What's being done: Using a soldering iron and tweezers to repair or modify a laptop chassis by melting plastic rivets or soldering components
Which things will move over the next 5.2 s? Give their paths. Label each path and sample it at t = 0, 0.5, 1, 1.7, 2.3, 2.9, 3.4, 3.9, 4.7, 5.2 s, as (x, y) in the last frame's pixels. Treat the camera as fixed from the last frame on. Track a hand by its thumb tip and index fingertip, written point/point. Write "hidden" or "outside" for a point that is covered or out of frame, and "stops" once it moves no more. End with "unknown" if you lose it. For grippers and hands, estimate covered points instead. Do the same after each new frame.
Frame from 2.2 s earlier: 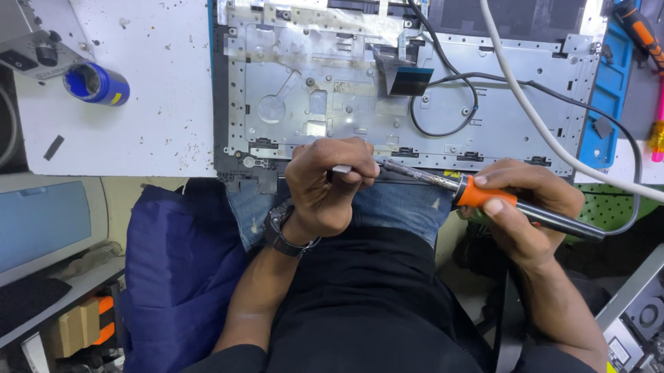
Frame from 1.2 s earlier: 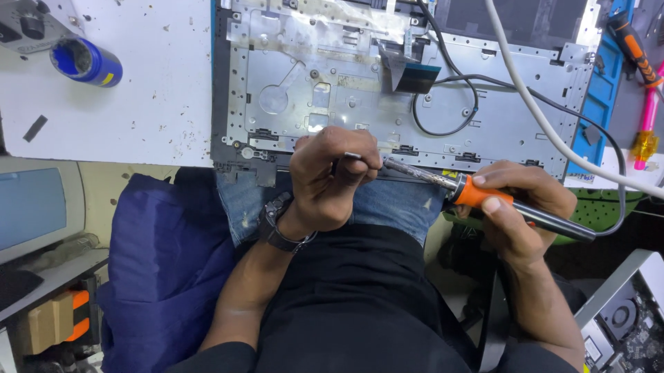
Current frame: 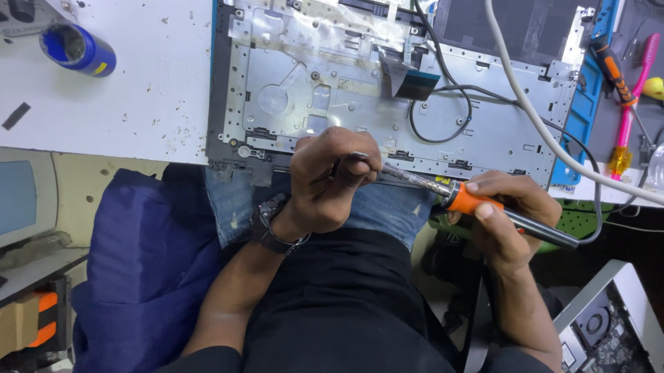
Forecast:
left hand: (366, 165)/(375, 164) (365, 165)/(381, 160) (364, 165)/(380, 161) (364, 165)/(381, 161) (362, 164)/(379, 160) (363, 166)/(379, 158) (363, 166)/(380, 159) (358, 153)/(374, 160) (362, 165)/(378, 158) (362, 163)/(379, 159)

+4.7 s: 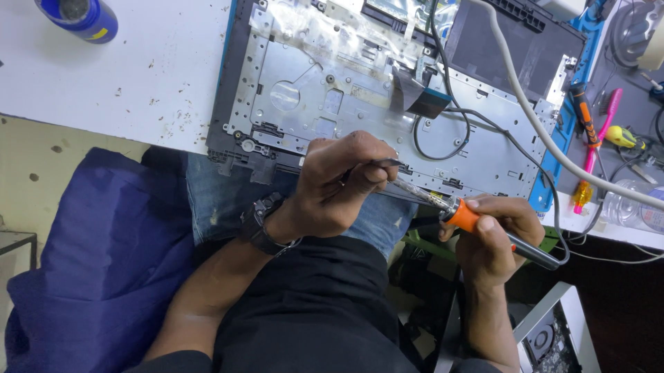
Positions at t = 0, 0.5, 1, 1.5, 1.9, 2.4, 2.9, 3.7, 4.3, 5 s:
orange and black soldering iron: (467, 218) (468, 217) (463, 217) (467, 215) (466, 214) (497, 226) (481, 216) (475, 214) stops
left hand: (384, 173)/(395, 168) (385, 171)/(396, 169) (386, 159)/(397, 167) (386, 159)/(397, 167) (385, 158)/(395, 167) (383, 172)/(390, 171) stops
right hand: (478, 220)/(471, 209) (480, 219)/(473, 208) (481, 221)/(474, 209) (484, 220)/(476, 208) (481, 220)/(472, 207) (510, 241)/(501, 212) (472, 213)/(473, 200) (467, 212)/(468, 197) stops

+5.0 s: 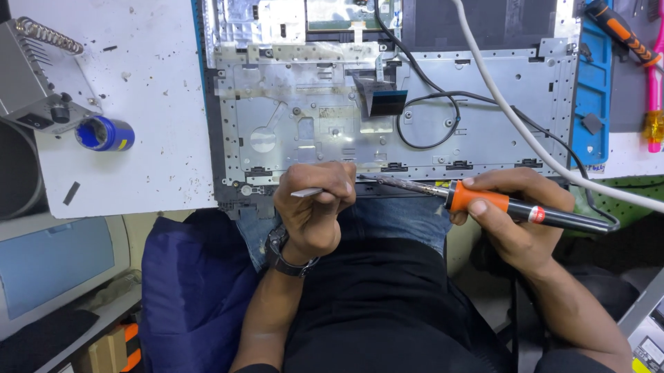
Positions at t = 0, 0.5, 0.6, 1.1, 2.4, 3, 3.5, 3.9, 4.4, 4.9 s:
left hand: (331, 194)/(343, 191) (330, 194)/(344, 191) (330, 194)/(343, 192) (331, 193)/(344, 190) (329, 195)/(344, 192) (329, 194)/(343, 191) (332, 189)/(345, 190) (334, 191)/(344, 190) (328, 182)/(348, 191) (329, 181)/(347, 191)
right hand: (473, 199)/(475, 181) (474, 200)/(475, 180) (473, 199)/(475, 180) (469, 198)/(469, 183) (471, 200)/(471, 184) (483, 200)/(482, 184) (481, 207)/(486, 183) (467, 208)/(473, 188) stops

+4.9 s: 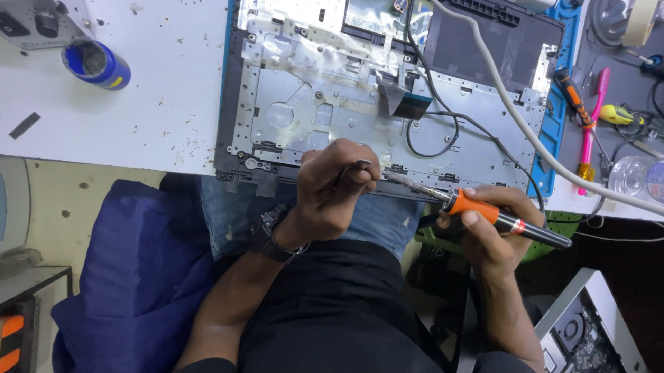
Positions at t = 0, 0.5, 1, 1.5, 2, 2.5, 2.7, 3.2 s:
orange and black soldering iron: (474, 208) (472, 209) (471, 208) (467, 210) (472, 210) (492, 206) (471, 188) (425, 169)
metal tweezers: (360, 166) (359, 167) (356, 167) (356, 166) (355, 166) (353, 166) (357, 178) (344, 181)
left hand: (366, 162)/(378, 175) (365, 164)/(380, 175) (365, 163)/(379, 173) (365, 165)/(379, 175) (364, 166)/(380, 177) (366, 169)/(380, 179) (368, 178)/(380, 195) (355, 185)/(368, 188)
right hand: (462, 215)/(468, 196) (461, 217)/(468, 198) (454, 217)/(462, 199) (460, 216)/(467, 199) (460, 217)/(466, 200) (467, 231)/(483, 190) (454, 224)/(441, 206) (414, 203)/(390, 195)

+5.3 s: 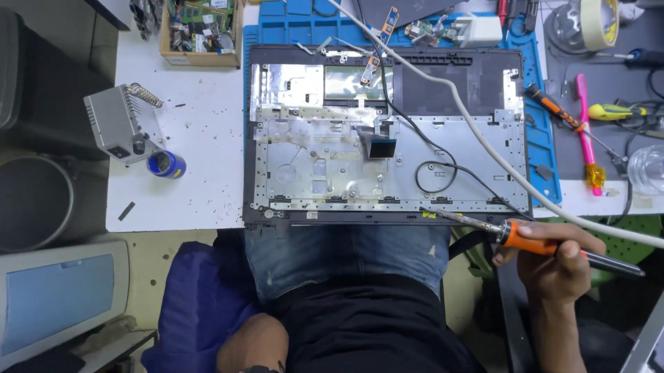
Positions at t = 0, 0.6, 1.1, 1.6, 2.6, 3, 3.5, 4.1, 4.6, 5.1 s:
orange and black soldering iron: (530, 239) (527, 239) (531, 240) (541, 251) outside (594, 202) (541, 198) (540, 197) (537, 199) (529, 206)
metal tweezers: hidden hidden (306, 275) (377, 254) (359, 269) (361, 254) (342, 273) (317, 246) (330, 236) (331, 254)
right hand: (565, 247)/(524, 230) (562, 244)/(521, 233) (574, 248)/(527, 231) (582, 257)/(534, 244) outside (623, 200)/(596, 195) (565, 197)/(533, 184) (568, 196)/(536, 186) (559, 202)/(531, 186) (556, 205)/(524, 194)

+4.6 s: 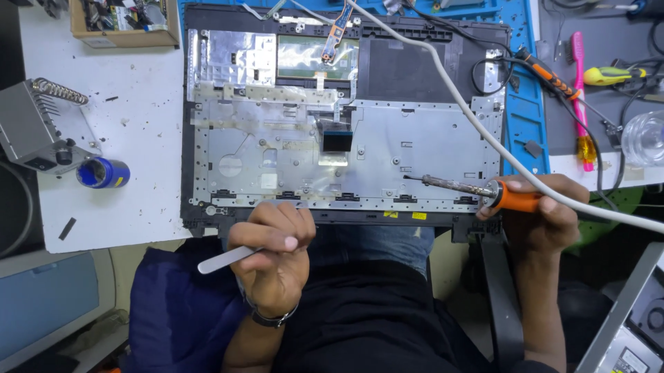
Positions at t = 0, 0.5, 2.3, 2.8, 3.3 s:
metal tweezers: (249, 250) (269, 259) hidden (337, 239) (343, 242)
left hand: (253, 257)/(290, 247) (281, 261)/(299, 241) unknown

